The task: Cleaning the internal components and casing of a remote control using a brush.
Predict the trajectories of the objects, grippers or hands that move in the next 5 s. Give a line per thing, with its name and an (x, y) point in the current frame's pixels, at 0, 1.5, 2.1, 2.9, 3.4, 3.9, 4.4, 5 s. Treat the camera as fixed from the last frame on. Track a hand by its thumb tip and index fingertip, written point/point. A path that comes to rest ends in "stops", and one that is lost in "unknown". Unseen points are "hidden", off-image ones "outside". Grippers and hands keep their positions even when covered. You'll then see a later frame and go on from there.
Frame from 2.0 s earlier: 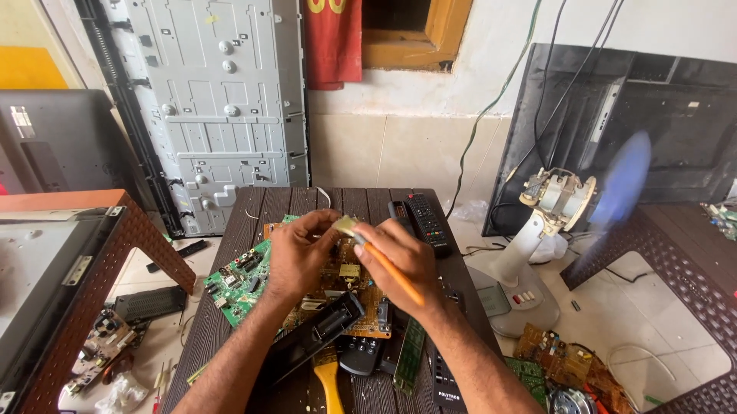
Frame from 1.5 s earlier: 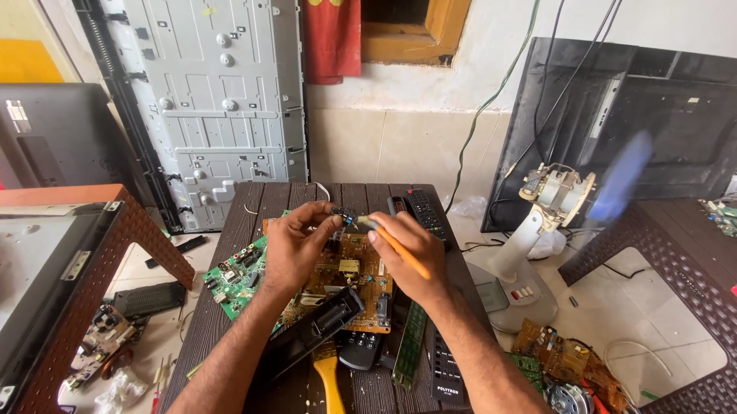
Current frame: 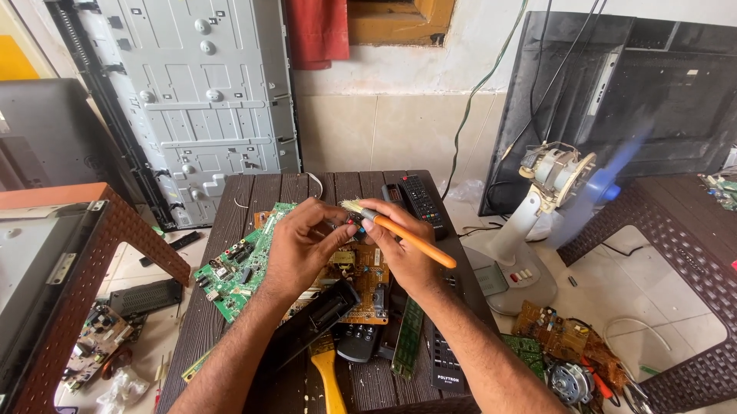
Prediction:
orange-handled paintbrush: (398, 231) (413, 224) (393, 225) (409, 215) (416, 243) (406, 245) (389, 239) (421, 217)
rubber remote keypad: (356, 225) (341, 214) (340, 216) (338, 210) (342, 214) (343, 213) (338, 211) (360, 223)
left hand: (354, 230)/(346, 220) (333, 217)/(327, 213) (337, 215)/(333, 212) (332, 215)/(328, 213) (338, 220)/(334, 218) (336, 220)/(334, 219) (334, 217)/(332, 214) (347, 224)/(348, 221)
right hand: (367, 221)/(364, 203) (375, 219)/(367, 214) (372, 228)/(367, 231) (381, 212)/(380, 191) (376, 226)/(368, 204) (372, 221)/(363, 207) (371, 227)/(363, 220) (384, 206)/(381, 202)

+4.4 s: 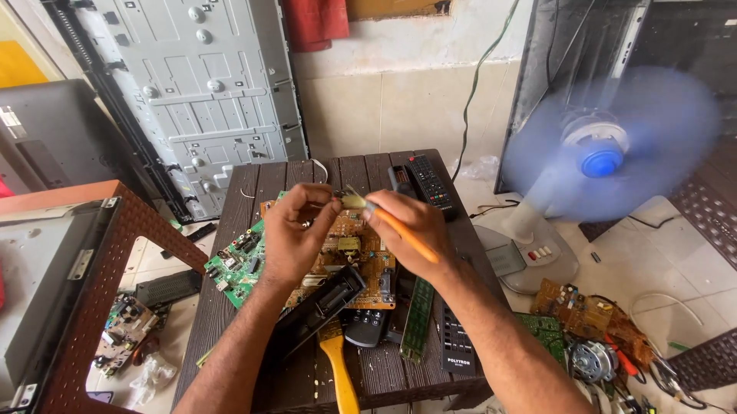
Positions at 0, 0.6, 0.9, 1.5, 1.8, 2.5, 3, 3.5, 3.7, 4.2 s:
orange-handled paintbrush: (391, 223) (425, 199) (424, 203) (433, 212) (427, 212) (414, 232) (401, 215) (433, 217) (413, 204) (417, 227)
rubber remote keypad: (339, 198) (361, 208) (375, 225) (363, 209) (360, 208) (334, 205) (342, 213) (342, 218) (355, 215) (352, 203)
left hand: (335, 203)/(333, 201) (347, 210)/(348, 207) (357, 233)/(367, 223) (356, 219)/(350, 204) (355, 217)/(349, 202) (325, 214)/(331, 206) (334, 215)/(343, 210) (341, 215)/(348, 210) (344, 214)/(353, 209) (350, 214)/(346, 183)
right hand: (373, 212)/(365, 205) (385, 190)/(383, 186) (380, 199)/(378, 189) (376, 201)/(380, 186) (373, 200)/(376, 187) (365, 212)/(362, 216) (373, 211)/(383, 231) (374, 203)/(381, 229) (379, 197)/(388, 215) (369, 206)/(369, 184)

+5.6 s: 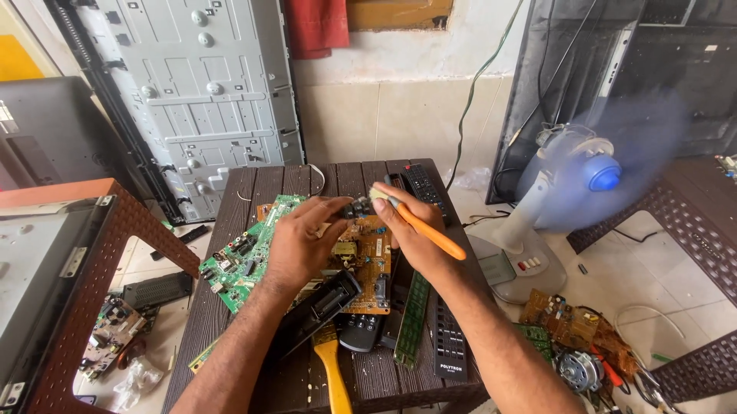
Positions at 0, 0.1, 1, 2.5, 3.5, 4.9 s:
orange-handled paintbrush: (417, 224) (418, 226) (407, 225) (424, 234) (410, 229) (422, 299)
rubber remote keypad: (358, 207) (361, 213) (352, 213) (351, 214) (349, 202) (338, 190)
left hand: (346, 221)/(349, 200) (352, 226)/(357, 202) (347, 225)/(346, 207) (352, 224)/(350, 202) (332, 212)/(334, 192) (335, 205)/(330, 205)
right hand: (379, 202)/(375, 184) (376, 206)/(370, 189) (379, 204)/(387, 230) (384, 208)/(377, 222) (374, 214)/(390, 237) (448, 283)/(427, 245)

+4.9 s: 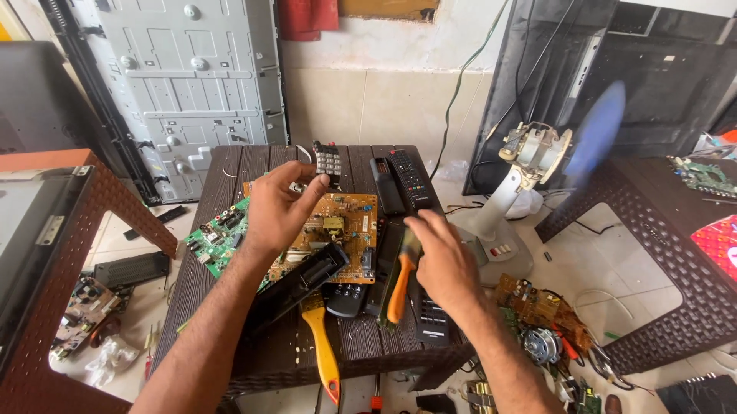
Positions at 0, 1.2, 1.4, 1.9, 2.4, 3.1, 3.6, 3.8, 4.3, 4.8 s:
orange-handled paintbrush: (403, 276) (416, 282) (416, 282) (416, 282) (416, 282) (416, 282) (416, 282) (416, 282) (416, 282) (413, 292)
rubber remote keypad: (328, 164) outside outside outside outside (435, 367) (337, 308) stops
black remote front casing: (432, 301) (432, 301) (432, 301) (443, 296) (436, 259) (298, 255) (263, 251) (272, 251) (276, 250) (291, 236)
left hand: (325, 179)/(320, 180) (438, 408)/(435, 396) (441, 387)/(435, 368) (455, 356)/(451, 295) (423, 298)/(426, 263) (237, 295)/(263, 290) (222, 301)/(238, 285) (223, 295)/(248, 287) (233, 295)/(250, 283) (256, 275)/(260, 235)
right hand: (428, 260)/(410, 223) (500, 399)/(489, 364) outside/(458, 386) outside/(463, 385) (468, 409)/(460, 381) (427, 342)/(433, 289) (368, 288)/(387, 252) (386, 365)/(396, 303) (378, 361)/(382, 312) (408, 357)/(401, 341)

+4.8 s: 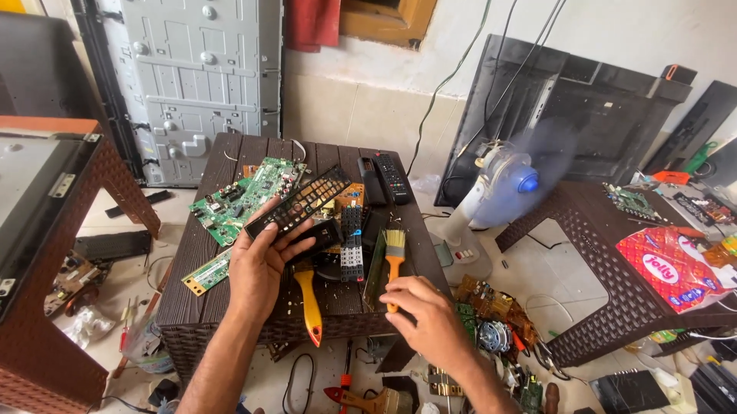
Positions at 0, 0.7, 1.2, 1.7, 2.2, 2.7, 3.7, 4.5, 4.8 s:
orange-handled paintbrush: (394, 269) (424, 250) (405, 193) (323, 236) (385, 205) (365, 207) (429, 206) (415, 214) (382, 239)
black remote front casing: (298, 205) (303, 207) (309, 207) (298, 199) (293, 208) (293, 219) (303, 212) (308, 218) (323, 232)
left hand: (271, 227)/(276, 197) (268, 224)/(284, 203) (265, 226)/(281, 207) (250, 224)/(264, 202) (256, 227)/(267, 200) (246, 224)/(279, 201) (250, 222)/(285, 201) (248, 224)/(289, 203) (253, 224)/(295, 219)
right hand: (388, 314)/(384, 300) (422, 253)/(428, 239) (409, 196)/(406, 186) (332, 242)/(328, 229) (386, 211)/(384, 199) (367, 220)/(367, 203) (431, 219)/(432, 202) (414, 226)/(413, 208) (385, 256)/(384, 235)

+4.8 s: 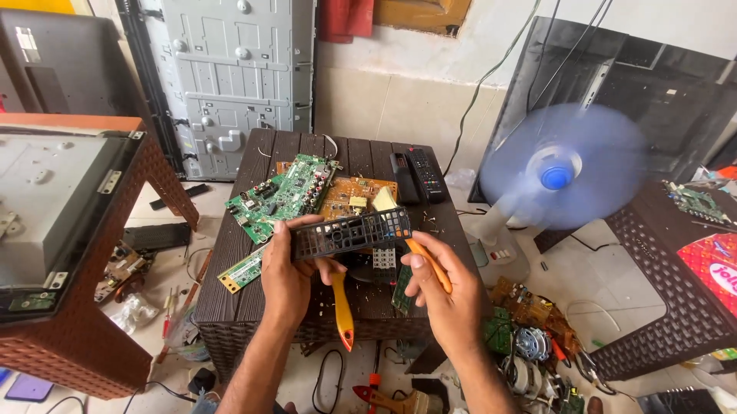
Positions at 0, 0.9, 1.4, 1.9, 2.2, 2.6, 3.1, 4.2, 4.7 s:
orange-handled paintbrush: (412, 240) (420, 218) (393, 255) (448, 199) (413, 288) (449, 262) (442, 268) stops
black remote front casing: (350, 233) (335, 240) (309, 202) (344, 219) (331, 212) (332, 211) (323, 210) (312, 217) (318, 228)
long green remote circuit board: (404, 284) (404, 284) (404, 284) (404, 284) (404, 284) (404, 284) (404, 284) (450, 257) (376, 255)
left hand: (279, 225)/(321, 218) (338, 244)/(347, 236) (275, 227)/(325, 210) (272, 241)/(351, 244) (272, 242)/(349, 239) (304, 234)/(349, 239) (297, 235)/(343, 236) (334, 249)/(334, 239) (283, 236)/(336, 230)
right hand: (416, 261)/(415, 236) (419, 251)/(418, 215) (400, 283)/(396, 247) (451, 217)/(448, 191) (419, 313)/(408, 288) (444, 301)/(435, 267) (397, 331)/(412, 278) (455, 290)/(457, 267) (392, 317)/(389, 290)

